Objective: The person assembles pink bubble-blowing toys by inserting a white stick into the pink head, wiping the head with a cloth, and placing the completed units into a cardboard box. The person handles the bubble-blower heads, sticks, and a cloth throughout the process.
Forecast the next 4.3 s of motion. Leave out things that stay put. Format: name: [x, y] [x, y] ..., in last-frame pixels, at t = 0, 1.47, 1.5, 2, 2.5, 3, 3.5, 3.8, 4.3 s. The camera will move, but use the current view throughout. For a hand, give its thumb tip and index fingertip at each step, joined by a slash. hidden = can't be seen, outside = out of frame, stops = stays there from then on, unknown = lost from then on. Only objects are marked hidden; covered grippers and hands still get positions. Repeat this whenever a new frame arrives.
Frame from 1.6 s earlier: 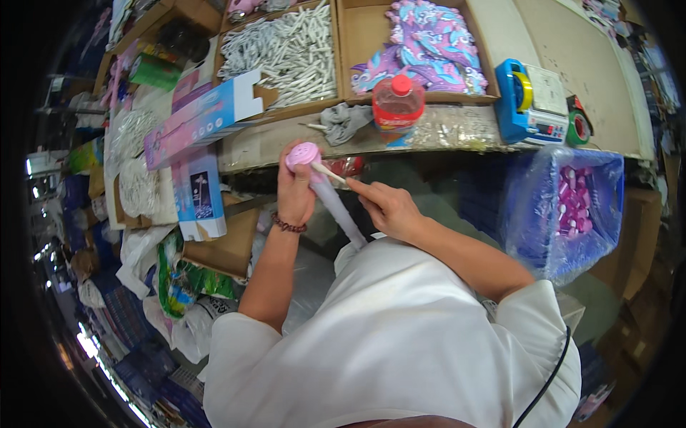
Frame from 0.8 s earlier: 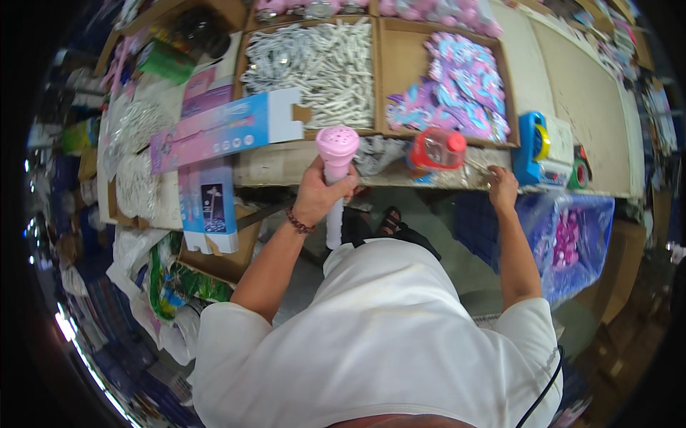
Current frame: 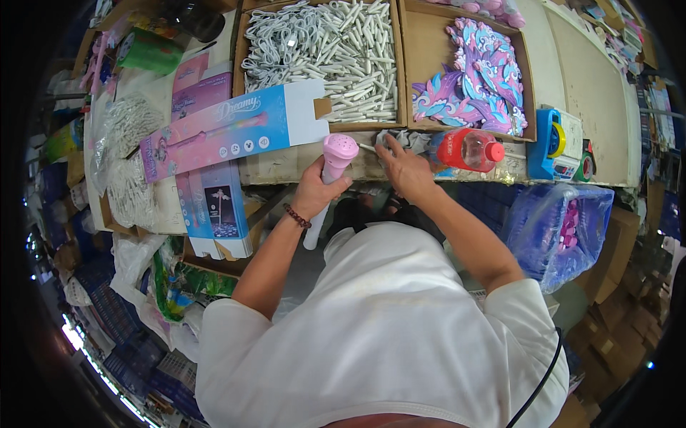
pink-headed toy wand with white tube: [329, 186] [325, 207] [324, 207] [334, 217] [338, 225] [342, 229] [356, 187] [346, 241] [362, 189]
grey cloth: [403, 142] [383, 144] [378, 133] [353, 145] [376, 170] [375, 177] [364, 163] [387, 214] [379, 181]
left hand: [348, 181]/[343, 164] [343, 198]/[336, 189] [342, 198]/[335, 188] [360, 190]/[358, 180] [369, 204]/[369, 194] [367, 217]/[369, 208] [364, 190]/[353, 172] [359, 242]/[373, 230] [369, 201]/[362, 178]
right hand: [388, 170]/[382, 152] [379, 114]/[389, 109] [379, 105]/[389, 99] [352, 169]/[353, 161] [363, 172]/[346, 150] [359, 175]/[340, 148] [353, 138]/[351, 136] [370, 205]/[350, 188] [365, 154]/[360, 162]

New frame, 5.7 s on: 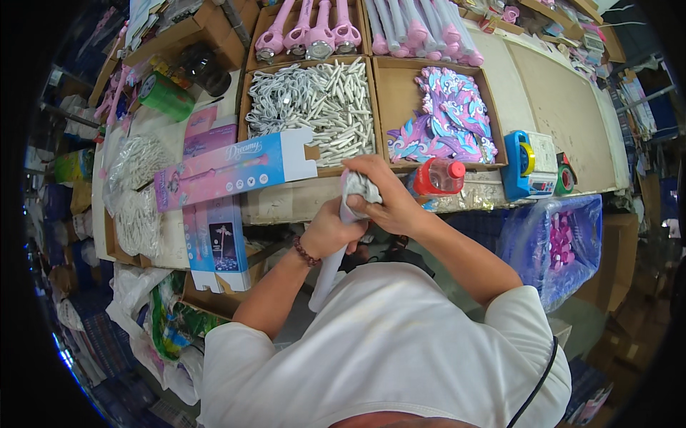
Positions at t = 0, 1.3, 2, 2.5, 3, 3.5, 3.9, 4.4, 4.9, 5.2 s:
pink-headed toy wand with white tube: [341, 235] [425, 232] [537, 229] [511, 214] [415, 237] [376, 259] [353, 238] [315, 270] [329, 235] [347, 224]
grey cloth: [359, 190] [486, 244] [564, 197] [570, 170] [491, 178] [476, 127] stops
small white screwdriver: hidden hidden hidden hidden hidden hidden hidden hidden [344, 106] [386, 160]
left hand: [366, 225]/[365, 215] [446, 231]/[419, 193] [537, 225]/[538, 198] [522, 207]/[523, 195] [427, 210]/[410, 191] [385, 232]/[375, 231] [344, 220]/[346, 208] [280, 264]/[298, 228] [309, 215]/[304, 198] [333, 199]/[325, 181]
right hand: [346, 202]/[343, 165] [495, 231]/[473, 234] [571, 199]/[566, 190] [597, 165]/[568, 156] [489, 177]/[486, 172] [481, 143]/[481, 132] [374, 138]/[369, 128] [346, 141]/[344, 142] [345, 108]/[345, 107] [402, 157]/[397, 152]

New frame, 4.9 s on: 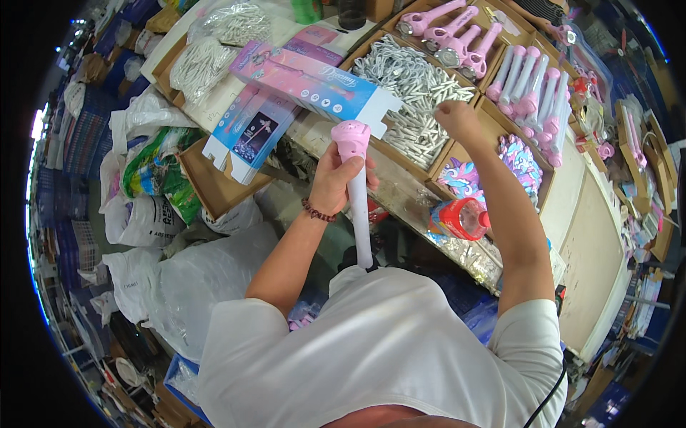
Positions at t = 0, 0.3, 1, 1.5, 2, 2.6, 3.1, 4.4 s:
pink-headed toy wand with white tube: [357, 187] [379, 189] [381, 201] [388, 200] [391, 203] [403, 202] [397, 205] [404, 217]
small white screwdriver: [437, 110] [448, 162] [461, 200] [449, 218] [451, 233] [443, 208] [445, 207] [444, 219]
left hand: [357, 158]/[360, 145] [386, 160]/[388, 145] [371, 150]/[402, 166] [365, 176]/[401, 178] [367, 182]/[409, 166] [399, 184]/[415, 156] [402, 203]/[410, 181] [413, 226]/[420, 203]
right hand: [437, 112]/[438, 112] [462, 170]/[460, 165] [463, 215]/[471, 207] [453, 231]/[463, 226] [455, 246]/[466, 240] [448, 224]/[459, 218] [451, 222]/[457, 215] [440, 225]/[452, 218]

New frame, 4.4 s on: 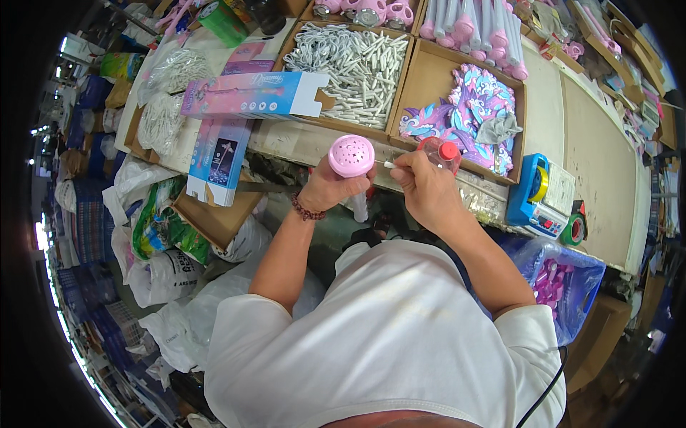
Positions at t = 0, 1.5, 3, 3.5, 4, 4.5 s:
pink-headed toy wand with white tube: [355, 179] [362, 166] [368, 167] [369, 168] [384, 189] [360, 166]
small white screwdriver: [393, 166] [405, 152] [403, 151] [409, 154] [417, 185] [420, 159]
left hand: [364, 184]/[369, 159] [370, 174]/[374, 145] [374, 169]/[378, 147] [383, 179]/[382, 151] [387, 212]/[394, 170] [367, 175]/[372, 146]
right hand: [392, 173]/[402, 162] [403, 164]/[411, 151] [409, 158]/[414, 151] [413, 155]/[422, 166] [422, 174]/[426, 204] [425, 156]/[425, 174]

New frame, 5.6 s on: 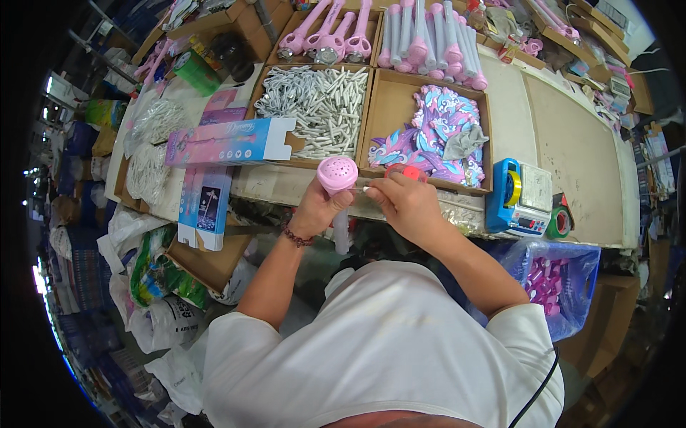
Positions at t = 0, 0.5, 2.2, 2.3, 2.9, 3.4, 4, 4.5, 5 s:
pink-headed toy wand with white tube: [340, 199] [342, 206] [342, 212] stops
right hand: [372, 196]/[372, 186] [374, 196]/[377, 190] [372, 193]/[368, 176] [370, 193]/[365, 175] [372, 190]/[368, 170] [372, 195]/[368, 172] [375, 199]/[368, 185] [371, 199]/[366, 177] [373, 195]/[369, 172]

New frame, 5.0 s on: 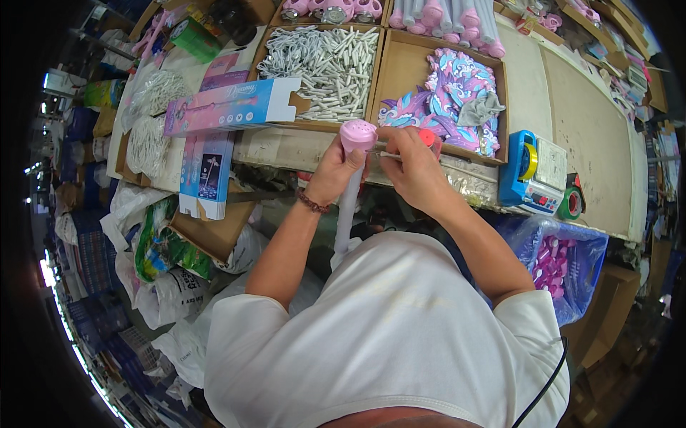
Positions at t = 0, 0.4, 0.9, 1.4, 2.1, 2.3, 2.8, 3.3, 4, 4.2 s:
pink-headed toy wand with white tube: [352, 180] [352, 180] [339, 174] [319, 161] [325, 162] [326, 162] [336, 165] [335, 163] [347, 167] [348, 164]
small white screwdriver: [389, 155] [386, 155] [373, 145] [398, 151] [348, 127] [344, 126] [344, 129] [361, 127] [377, 145] [381, 150]
left hand: [360, 148]/[368, 139] [362, 152]/[367, 140] [326, 137]/[351, 139] [275, 120]/[324, 94] [281, 113]/[329, 93] [287, 113]/[336, 104] [305, 114]/[345, 117] [317, 117]/[338, 119] [359, 135]/[358, 124] [368, 145]/[358, 122]
right hand: [384, 159]/[380, 134] [386, 158]/[385, 140] [389, 154]/[387, 142] [413, 136]/[410, 138] [356, 144]/[360, 127] [352, 144]/[357, 129] [355, 147]/[363, 138] [373, 137]/[375, 126] [378, 149]/[388, 148] [380, 155]/[391, 159]

